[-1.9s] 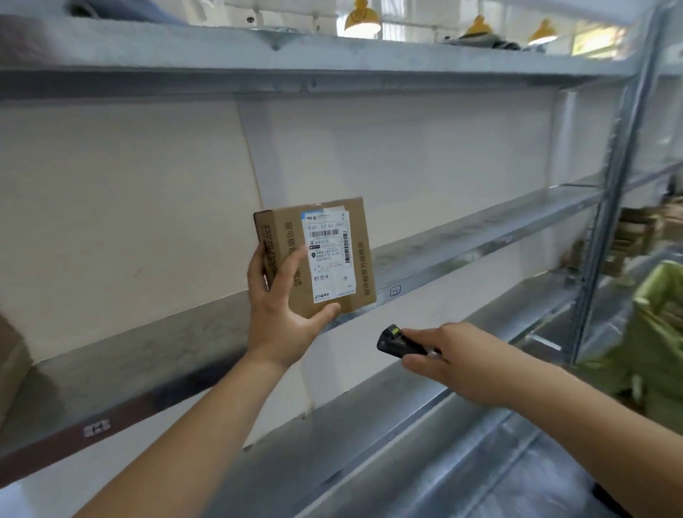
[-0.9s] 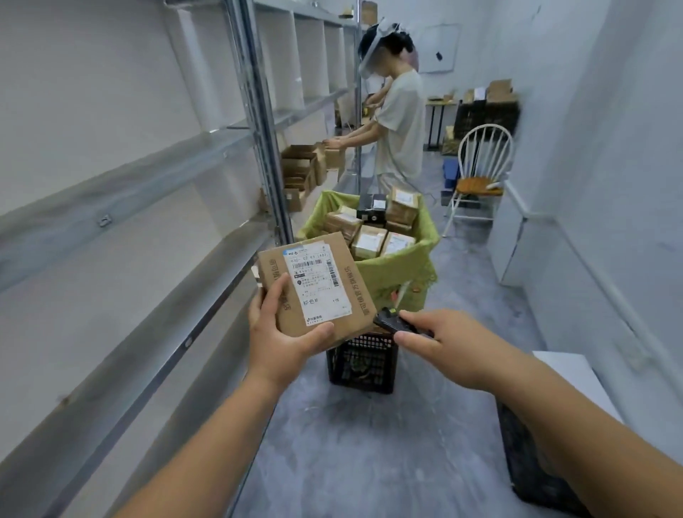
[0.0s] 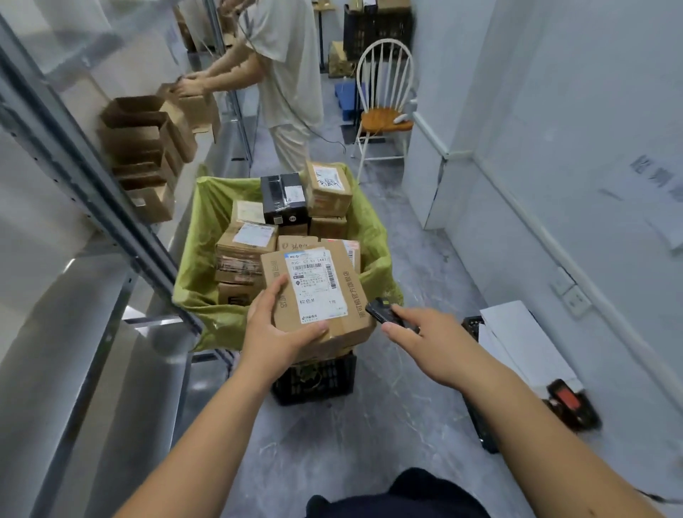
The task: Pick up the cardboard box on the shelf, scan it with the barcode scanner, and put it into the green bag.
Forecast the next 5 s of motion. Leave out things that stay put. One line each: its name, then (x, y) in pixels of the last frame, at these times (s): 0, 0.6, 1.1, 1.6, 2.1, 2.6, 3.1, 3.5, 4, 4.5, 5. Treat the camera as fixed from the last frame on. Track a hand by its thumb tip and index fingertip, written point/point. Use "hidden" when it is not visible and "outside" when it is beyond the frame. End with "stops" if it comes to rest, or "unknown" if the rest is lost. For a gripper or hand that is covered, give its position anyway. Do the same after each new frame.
black barcode scanner: (386, 314) (385, 218) (378, 214) (373, 215) (367, 212) (368, 214) (366, 218) (366, 220) (362, 223) (345, 223) (348, 221)
flat brown printed cardboard box: (317, 294) (340, 219) (341, 213) (346, 210) (344, 212) (352, 220) (351, 220) (349, 224) (344, 224) (328, 224) (333, 222)
left hand: (326, 328)/(290, 276) (347, 241)/(321, 204) (342, 235)/(316, 202) (344, 229)/(321, 204) (343, 237)/(316, 214) (349, 248)/(324, 223) (354, 252)/(320, 224) (354, 247)/(313, 232) (344, 248)/(310, 242) (314, 241)/(288, 253) (308, 241)/(301, 237)
right hand: (384, 322)/(391, 300) (385, 220)/(388, 211) (379, 214)/(378, 211) (376, 215)/(373, 212) (370, 213)/(368, 208) (371, 216)/(366, 219) (369, 219)/(363, 218) (370, 221)/(363, 219) (365, 225)/(358, 223) (351, 222)/(340, 221) (353, 221)/(343, 219)

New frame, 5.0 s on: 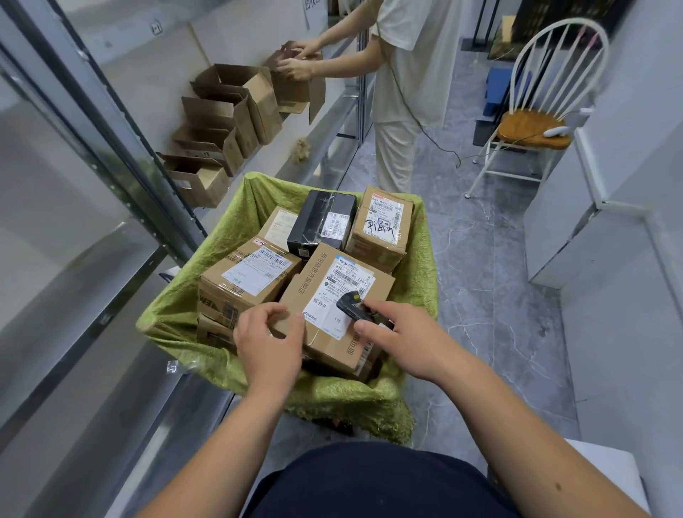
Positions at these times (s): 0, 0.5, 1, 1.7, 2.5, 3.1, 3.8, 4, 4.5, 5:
black barcode scanner: (359, 310) (363, 307) (298, 293) outside hidden hidden hidden hidden hidden hidden
left hand: (300, 314)/(287, 310) (315, 319)/(309, 308) (262, 329)/(240, 306) unknown
right hand: (357, 321)/(361, 298) (365, 327)/(363, 293) (296, 305)/(296, 267) outside unknown

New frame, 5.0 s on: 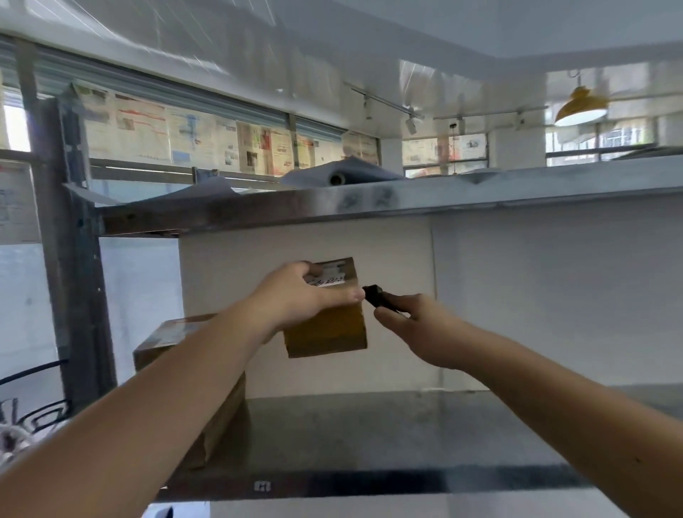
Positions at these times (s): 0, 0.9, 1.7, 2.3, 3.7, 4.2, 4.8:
black barcode scanner: (381, 299) (512, 399) (497, 424) (544, 451) hidden hidden hidden
narrow cardboard box with handwritten label: (324, 310) (451, 382) (445, 362) (466, 364) hidden hidden hidden
left hand: (368, 287)/(327, 267) (477, 405)/(423, 339) (460, 417)/(444, 339) (486, 429)/(461, 334) unknown
right hand: (378, 305)/(374, 300) (515, 411)/(509, 408) (498, 431)/(500, 447) (540, 465)/(537, 447) unknown

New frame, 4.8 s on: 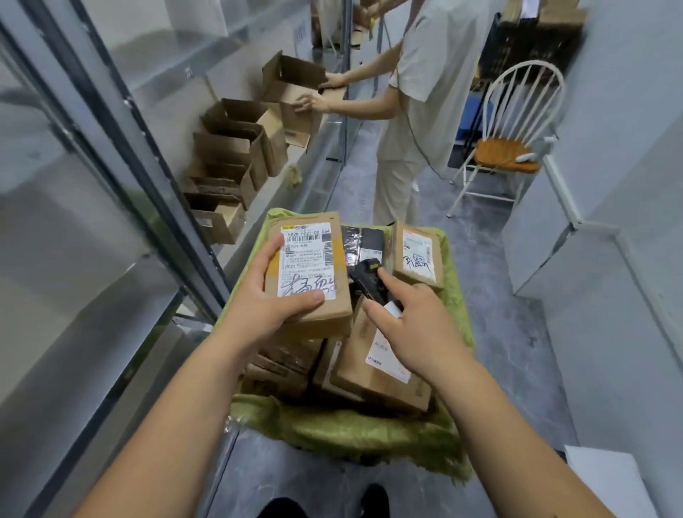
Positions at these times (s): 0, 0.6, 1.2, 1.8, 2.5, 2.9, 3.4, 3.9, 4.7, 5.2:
black barcode scanner: (371, 283) (332, 231) (330, 242) (324, 253) (207, 517) hidden hidden hidden hidden hidden
narrow cardboard box with handwritten label: (308, 271) (303, 227) (312, 237) (313, 238) (313, 238) hidden hidden hidden hidden hidden
left hand: (325, 299)/(284, 234) (306, 234)/(293, 197) (310, 249)/(301, 208) (290, 272)/(272, 220) outside unknown
right hand: (367, 297)/(382, 260) (323, 237)/(344, 221) (320, 246)/(346, 232) (316, 261)/(335, 239) outside/(192, 472) unknown

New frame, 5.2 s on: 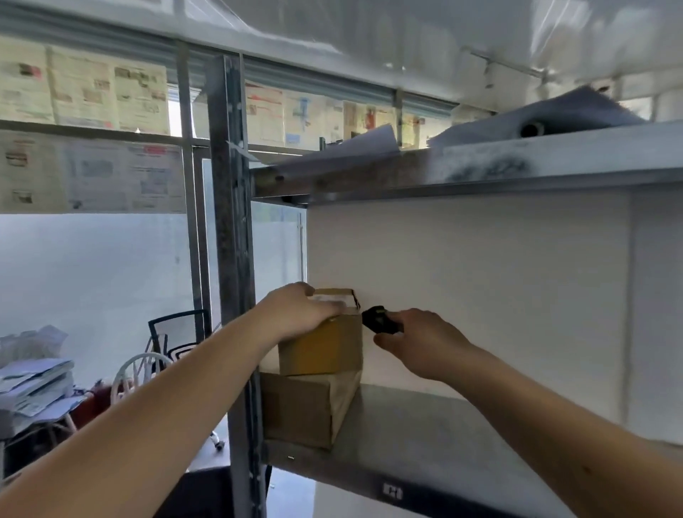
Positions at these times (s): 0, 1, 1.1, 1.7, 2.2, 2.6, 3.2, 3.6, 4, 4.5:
black barcode scanner: (382, 321) outside outside outside outside outside outside outside outside hidden
cardboard box with wide yellow tape: (321, 333) outside outside outside outside outside outside outside outside outside
left hand: (348, 299)/(315, 287) outside/(622, 374) outside/(627, 373) outside/(617, 391) outside/(613, 385) outside outside outside outside outside
right hand: (376, 333)/(384, 333) outside outside outside outside outside outside outside outside unknown

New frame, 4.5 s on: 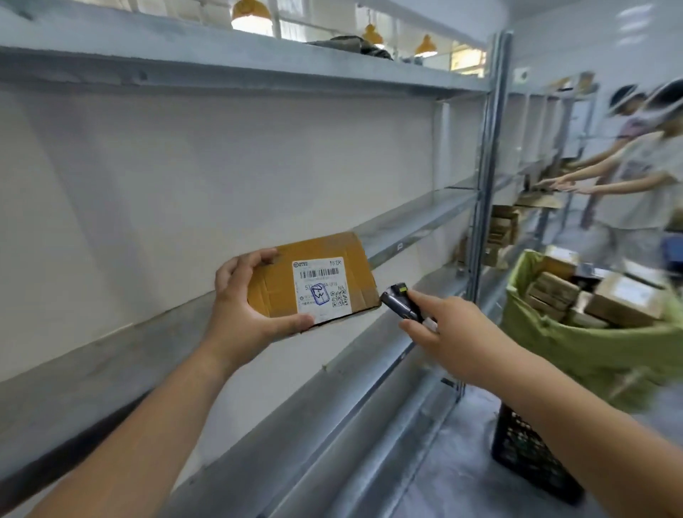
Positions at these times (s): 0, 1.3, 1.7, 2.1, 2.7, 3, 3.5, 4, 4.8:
black barcode scanner: (403, 304) outside outside (647, 287) (624, 259) (616, 262) (614, 265) (614, 266) (613, 260)
cardboard box with wide yellow tape: (313, 282) (649, 354) (614, 318) (581, 278) (579, 268) (571, 266) (584, 273) stops
left hand: (312, 328)/(281, 256) (656, 350)/(627, 310) (615, 307)/(593, 284) (584, 267)/(565, 254) (579, 255)/(563, 247) (573, 257)/(559, 248) (597, 261)/(569, 254) (606, 258)/(571, 255) (604, 266)/(574, 254)
right hand: (404, 319)/(402, 291) outside outside (641, 286)/(651, 284) (624, 259)/(624, 258) (618, 261)/(613, 261) (615, 264)/(610, 264) (616, 265)/(610, 264) (616, 260)/(610, 256)

